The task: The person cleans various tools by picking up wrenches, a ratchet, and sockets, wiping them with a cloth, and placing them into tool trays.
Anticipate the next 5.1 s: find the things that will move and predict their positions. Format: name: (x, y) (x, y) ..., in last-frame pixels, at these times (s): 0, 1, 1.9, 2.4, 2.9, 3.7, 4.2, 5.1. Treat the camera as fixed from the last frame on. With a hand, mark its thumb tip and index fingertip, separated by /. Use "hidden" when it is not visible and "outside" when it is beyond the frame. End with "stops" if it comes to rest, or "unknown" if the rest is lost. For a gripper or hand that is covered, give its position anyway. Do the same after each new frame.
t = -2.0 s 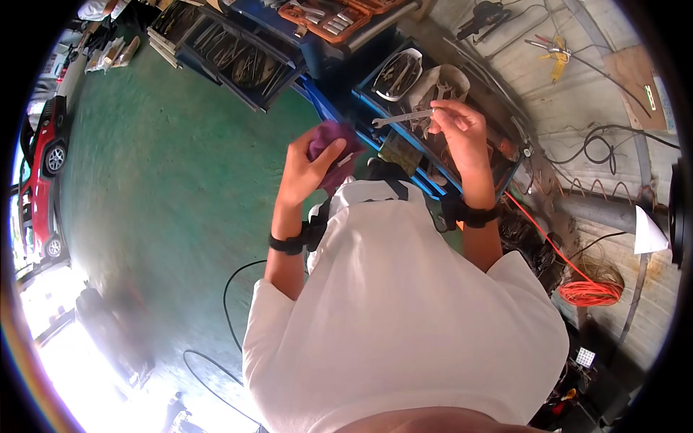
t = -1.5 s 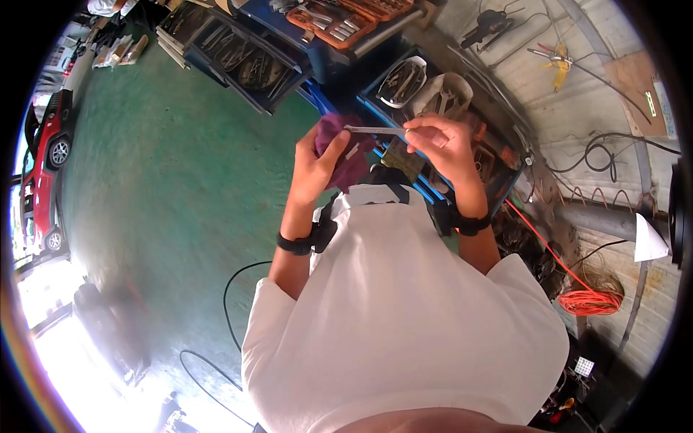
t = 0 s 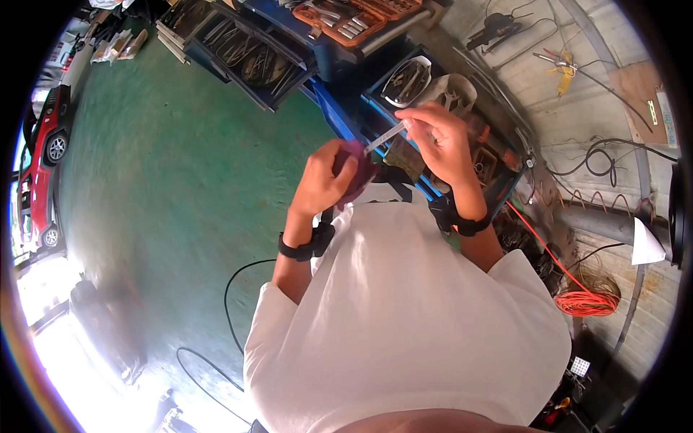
purple cloth: (356, 173) (365, 183) (352, 139) (357, 146) (357, 167) (356, 168) (357, 175) (339, 187)
small silver wrench: (387, 135) (384, 145) (338, 132) (354, 136) (344, 128) (361, 149) (367, 152) (389, 169)
left hand: (353, 158)/(349, 151) (375, 175)/(372, 162) (347, 139)/(347, 121) (347, 141)/(346, 126) (357, 152)/(355, 139) (346, 141)/(347, 136) (351, 151)/(351, 144) (337, 170)/(333, 162)
right hand: (408, 124)/(401, 115) (388, 132)/(377, 128) (367, 149)/(374, 141) (369, 148)/(378, 140) (376, 142)/(372, 135) (385, 160)/(377, 151) (396, 163)/(387, 153) (419, 164)/(410, 159)

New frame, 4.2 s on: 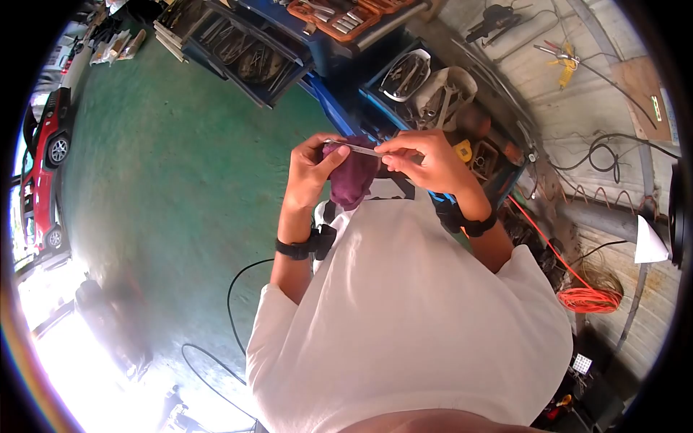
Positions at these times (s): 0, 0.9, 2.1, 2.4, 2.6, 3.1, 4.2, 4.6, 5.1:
purple cloth: (351, 173) (332, 186) (275, 163) (277, 166) (294, 162) (323, 163) (334, 155) (329, 156) (333, 167)
small silver wrench: (360, 149) (382, 166) (387, 131) (370, 136) (350, 142) (351, 134) (371, 135) (370, 143) (358, 146)
left hand: (344, 149)/(345, 142) (330, 168)/(327, 160) (262, 144)/(272, 133) (285, 157)/(278, 141) (312, 149)/(294, 130) (335, 145)/(338, 122) (343, 150)/(335, 134) (336, 147)/(326, 137) (338, 145)/(336, 139)
right hand: (389, 160)/(380, 151) (413, 161)/(404, 156) (399, 135)/(396, 125) (384, 137)/(379, 124) (367, 144)/(359, 130) (369, 138)/(365, 127) (386, 139)/(381, 130) (385, 142)/(380, 137) (377, 150)/(372, 141)

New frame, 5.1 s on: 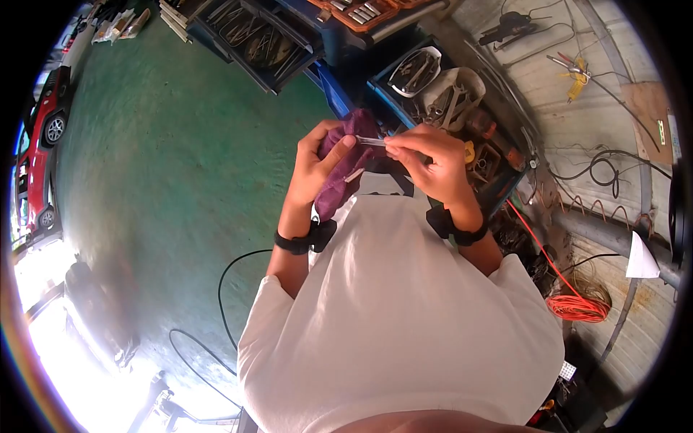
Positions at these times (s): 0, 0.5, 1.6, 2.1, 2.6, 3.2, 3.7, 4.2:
purple cloth: (345, 160) (351, 153) (346, 101) (380, 81) (388, 89) (355, 72) (330, 91) (311, 104)
small silver wrench: (376, 142) (375, 125) hidden hidden hidden (432, 82) hidden hidden
left hand: (352, 138)/(350, 132) (352, 123)/(356, 124) (335, 79)/(343, 80) (373, 64)/(376, 58) (389, 70)/(395, 70) (347, 48)/(355, 50) (323, 67)/(328, 69) (301, 83)/(307, 84)
right hand: (394, 148)/(390, 138) (392, 131)/(387, 122) (486, 57)/(475, 45) (398, 74)/(403, 67) (412, 80)/(417, 76) (439, 86)/(434, 92) (421, 82)/(426, 83) (427, 77)/(429, 77)

